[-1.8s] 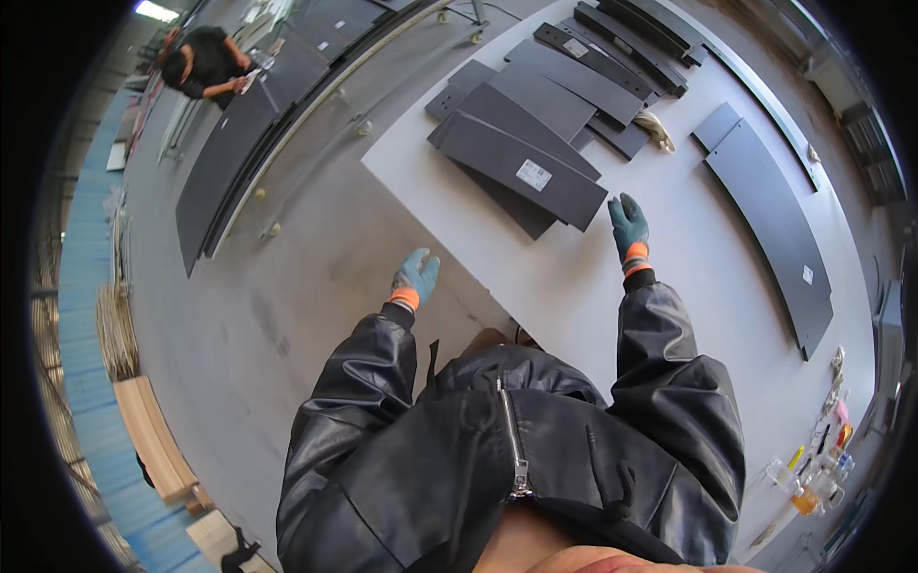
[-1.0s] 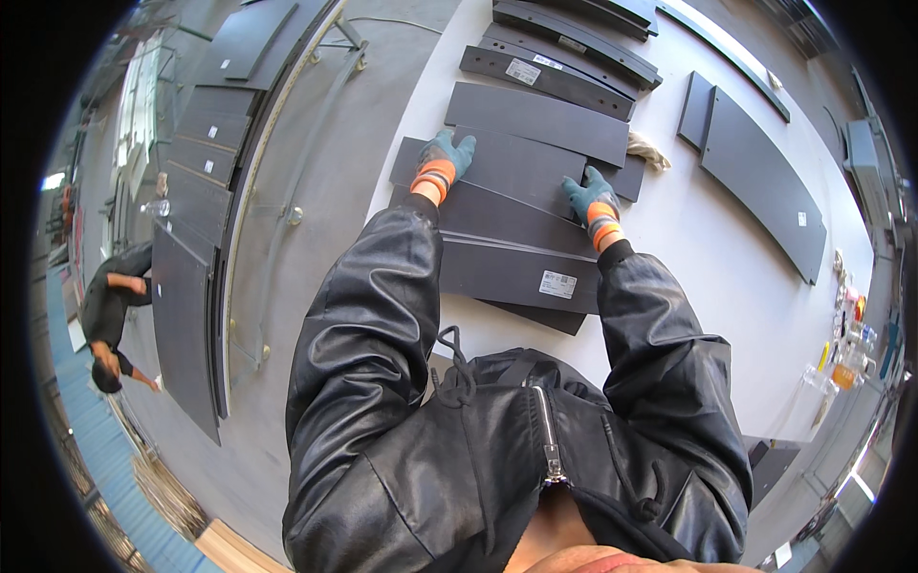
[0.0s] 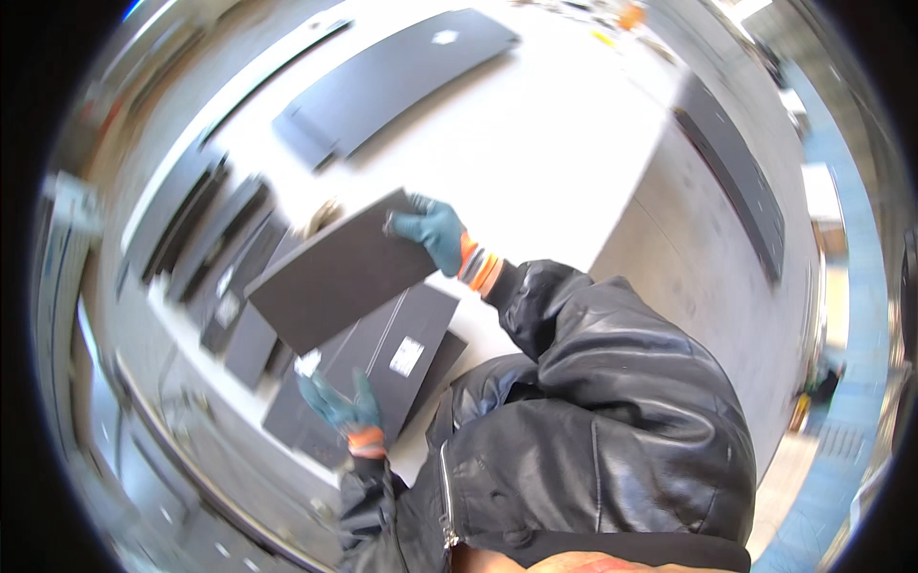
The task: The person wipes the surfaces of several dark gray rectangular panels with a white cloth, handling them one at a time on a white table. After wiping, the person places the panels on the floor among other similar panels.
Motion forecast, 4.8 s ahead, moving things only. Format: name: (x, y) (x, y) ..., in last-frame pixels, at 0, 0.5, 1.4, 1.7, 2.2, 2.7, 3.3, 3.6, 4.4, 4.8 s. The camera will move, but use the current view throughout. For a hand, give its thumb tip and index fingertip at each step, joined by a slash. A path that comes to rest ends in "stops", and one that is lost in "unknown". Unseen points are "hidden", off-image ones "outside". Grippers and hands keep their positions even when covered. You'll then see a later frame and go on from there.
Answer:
wide dark gray panel with a groove: (344, 272) (470, 271) (635, 247) (652, 246) (665, 209) (625, 166) (610, 164) stops
long dark gray panel with a white label: (402, 358) (384, 364) (441, 282) (526, 245) (565, 222) (524, 249) (551, 237) stops
left hand: (358, 374)/(313, 368) (400, 393)/(353, 355) (435, 335)/(407, 288) (514, 288)/(501, 232) (558, 260)/(546, 208) (522, 284)/(496, 246) (460, 229)/(439, 215) (403, 200)/(375, 191) (371, 182)/(340, 176) (384, 145)/(367, 137)
right hand: (389, 218)/(387, 206) (513, 236)/(502, 231) (665, 243)/(654, 239) (686, 255)/(679, 250) (705, 215)/(696, 211) (660, 158)/(650, 156) (650, 151)/(641, 150) stops

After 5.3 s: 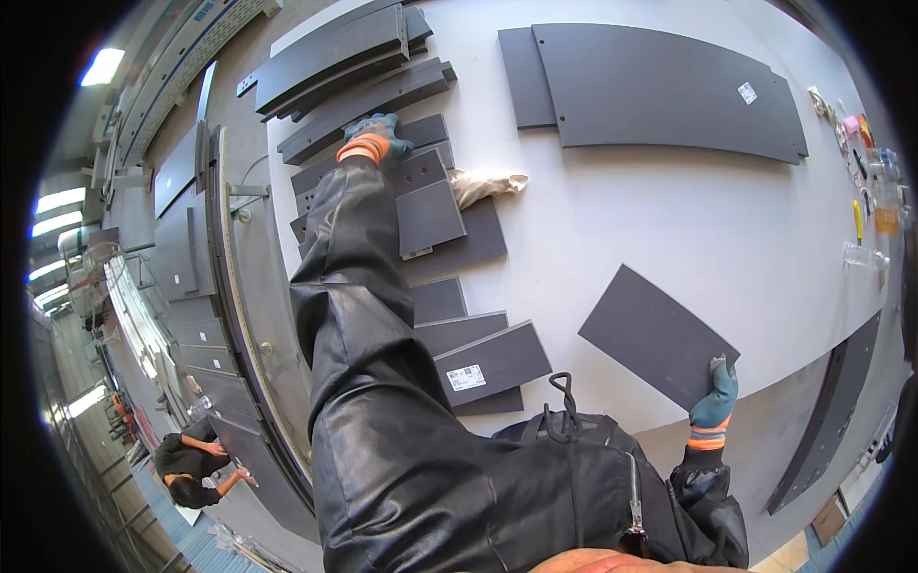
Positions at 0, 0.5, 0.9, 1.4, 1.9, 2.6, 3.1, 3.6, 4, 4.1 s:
wide dark gray panel with a groove: (658, 338) (664, 334) (717, 371) (790, 439) (818, 434) (867, 398) (895, 357) (906, 333) (898, 327) (884, 318)
narrow curved dark gray strip: (359, 112) (353, 124) (523, 142) (830, 342) (854, 336) (867, 267) (854, 238) (875, 267) stops
left hand: (407, 147)/(391, 118) (361, 119)/(369, 106) (529, 130)/(531, 121) (809, 323)/(818, 311) (841, 325)/(847, 311) (861, 266)/(861, 251) (853, 242)/(852, 226) (894, 292)/(885, 308) (884, 313)/(883, 319) (883, 322)/(880, 321)
right hand: (720, 360)/(719, 346) (725, 360)/(721, 344) (758, 388)/(752, 381) (794, 464)/(795, 455) (814, 461)/(814, 454) (863, 425)/(862, 420) (895, 377)/(893, 371) unknown

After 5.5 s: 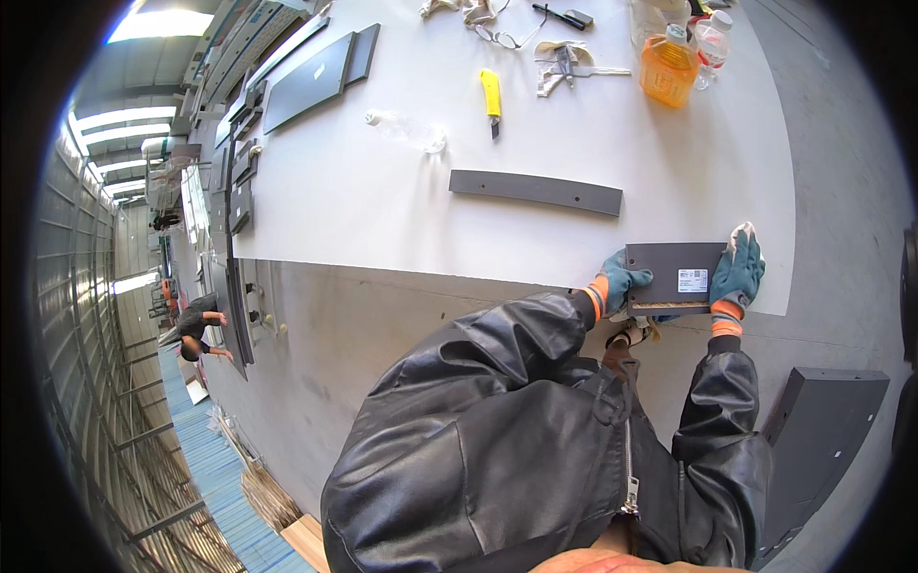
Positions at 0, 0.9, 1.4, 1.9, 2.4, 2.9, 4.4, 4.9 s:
wide dark gray panel with a groove: (678, 276) (670, 274) (695, 269) (684, 271) (679, 272) (681, 271) (722, 273) (698, 289)
white wiping cloth: (743, 241) (738, 259) (672, 250) (766, 250) (717, 268) (690, 278) (728, 347) (712, 207)
left hand: (650, 273)/(649, 252) (637, 269)/(640, 255) (634, 266)/(643, 246) (639, 266)/(642, 249) (635, 267)/(640, 250) (635, 264)/(639, 248) (686, 319)/(695, 300) (667, 304)/(670, 297)
right hand: (729, 248)/(741, 227) (713, 271)/(724, 245) (644, 268)/(644, 248) (766, 257)/(763, 245) (704, 287)/(706, 264) (687, 296)/(692, 277) (748, 343)/(750, 332) (713, 225)/(712, 202)

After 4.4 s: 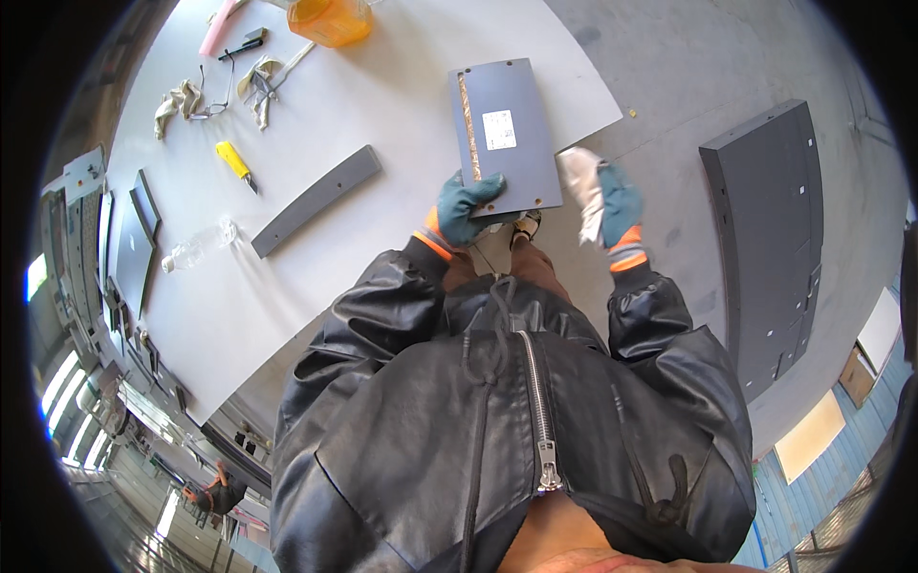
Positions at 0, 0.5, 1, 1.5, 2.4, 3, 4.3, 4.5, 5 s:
wide dark gray panel with a groove: (503, 138) (504, 166) (501, 159) (502, 157) (479, 137) (460, 122) stops
white wiping cloth: (581, 189) (466, 85) (485, 114) (515, 58) (531, 79) (478, 75) (567, 126) (546, 134) (535, 145)
left hand: (505, 203)/(504, 179) (485, 202)/(489, 191) (484, 200)/(486, 193) (487, 198)/(489, 192) (457, 166)/(431, 168) (499, 152)/(460, 110) (514, 121)/(472, 106) (550, 134)/(552, 144) (524, 158)/(519, 156)
right hand: (598, 172)/(593, 159) (481, 98)/(465, 81) (499, 128)/(488, 105) (521, 70)/(513, 43) (538, 87)/(538, 71) (484, 84)/(477, 62) (600, 96)/(546, 88) (554, 137)/(550, 119) (556, 154)/(546, 141)

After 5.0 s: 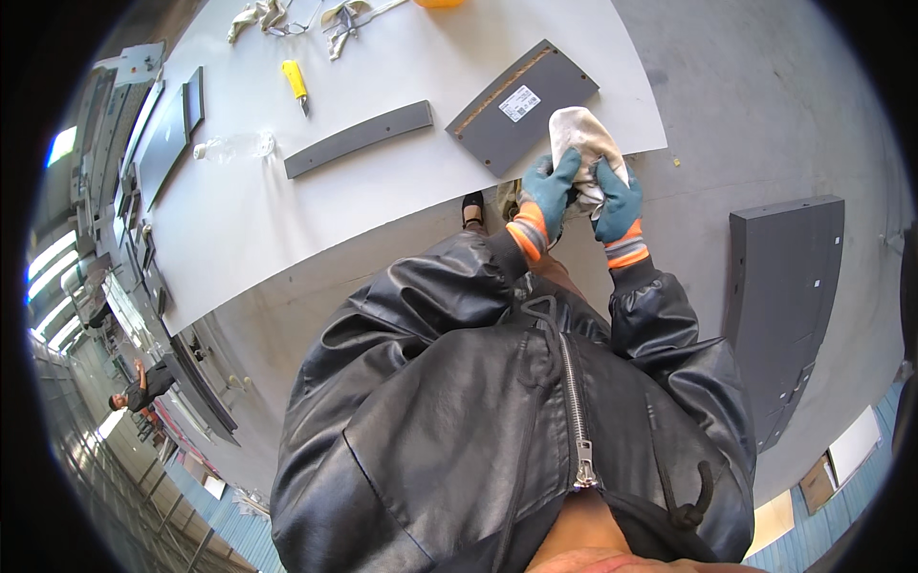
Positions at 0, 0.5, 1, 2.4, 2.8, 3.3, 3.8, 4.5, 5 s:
wide dark gray panel with a groove: (522, 106) (536, 108) (533, 107) (533, 136) (528, 133) (535, 133) (522, 138) (532, 128) (396, 62)
white wiping cloth: (585, 146) (490, 142) (579, 202) (531, 85) (611, 56) (630, 84) (563, 77) (511, 187) (411, 191)
left hand: (572, 154)/(567, 154) (508, 183)/(468, 121) (524, 177)/(495, 110) (485, 172)/(500, 171) (491, 172)/(499, 170) (491, 166)/(503, 168) (486, 167)/(503, 167) (468, 136)/(500, 151) (336, 118)/(356, 101)
right hand: (602, 159)/(596, 146) (509, 169)/(496, 156) (590, 212)/(586, 194) (544, 117)/(521, 94) (618, 74)/(606, 57) (633, 97)/(626, 80) (570, 101)/(564, 77) (528, 207)/(515, 194) (433, 199)/(418, 185)

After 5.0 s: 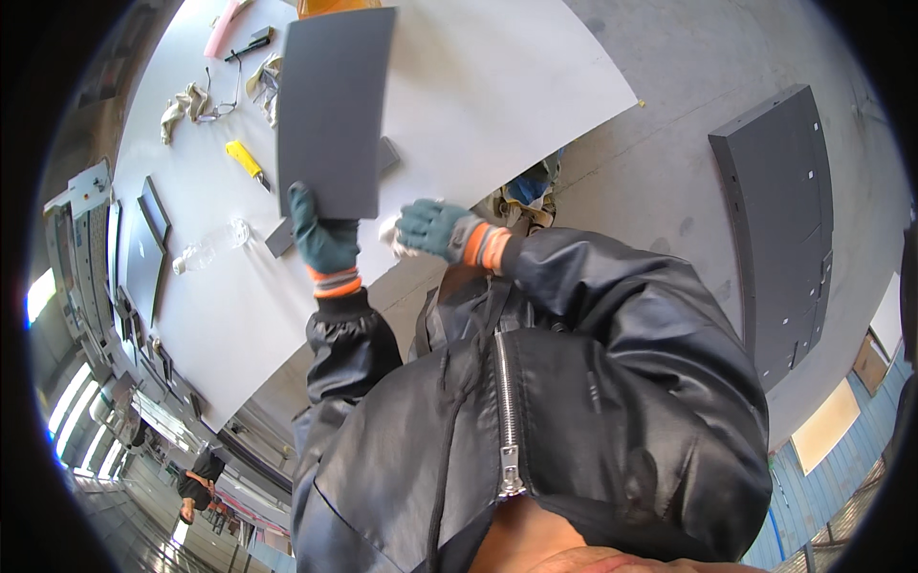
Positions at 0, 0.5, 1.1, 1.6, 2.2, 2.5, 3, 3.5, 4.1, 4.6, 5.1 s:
wide dark gray panel with a groove: (334, 115) (376, 156) (488, 117) (500, 103) stops
white wiping cloth: (399, 232) (691, 58) (659, 68) (620, 100) (379, 145) (332, 175) (365, 151) (425, 129) (494, 141) (508, 126) (509, 68)
clear plastic bottle with a white cap: (212, 246) (212, 246) (212, 246) (212, 246) (212, 246) (212, 246) (209, 243) (378, 238) (412, 235) (405, 180) (338, 100)
left hand: (297, 192)/(310, 167) (336, 215)/(348, 197) (431, 154)/(442, 147) (503, 128)/(452, 109) (414, 181)/(390, 148) (339, 198)/(297, 189) (226, 216)/(206, 231) (404, 229)/(419, 213) (426, 201)/(444, 224) (426, 188)/(422, 162) (370, 94)/(325, 89)
right hand: (423, 232)/(403, 224) (687, 49)/(687, 53) (660, 65)/(657, 62) (637, 112)/(619, 101) (381, 179)/(368, 158) (344, 181)/(340, 179) (375, 157)/(374, 157) (446, 130)/(434, 131) (518, 145)/(493, 139) (537, 124)/(515, 117) (510, 96)/(500, 65)

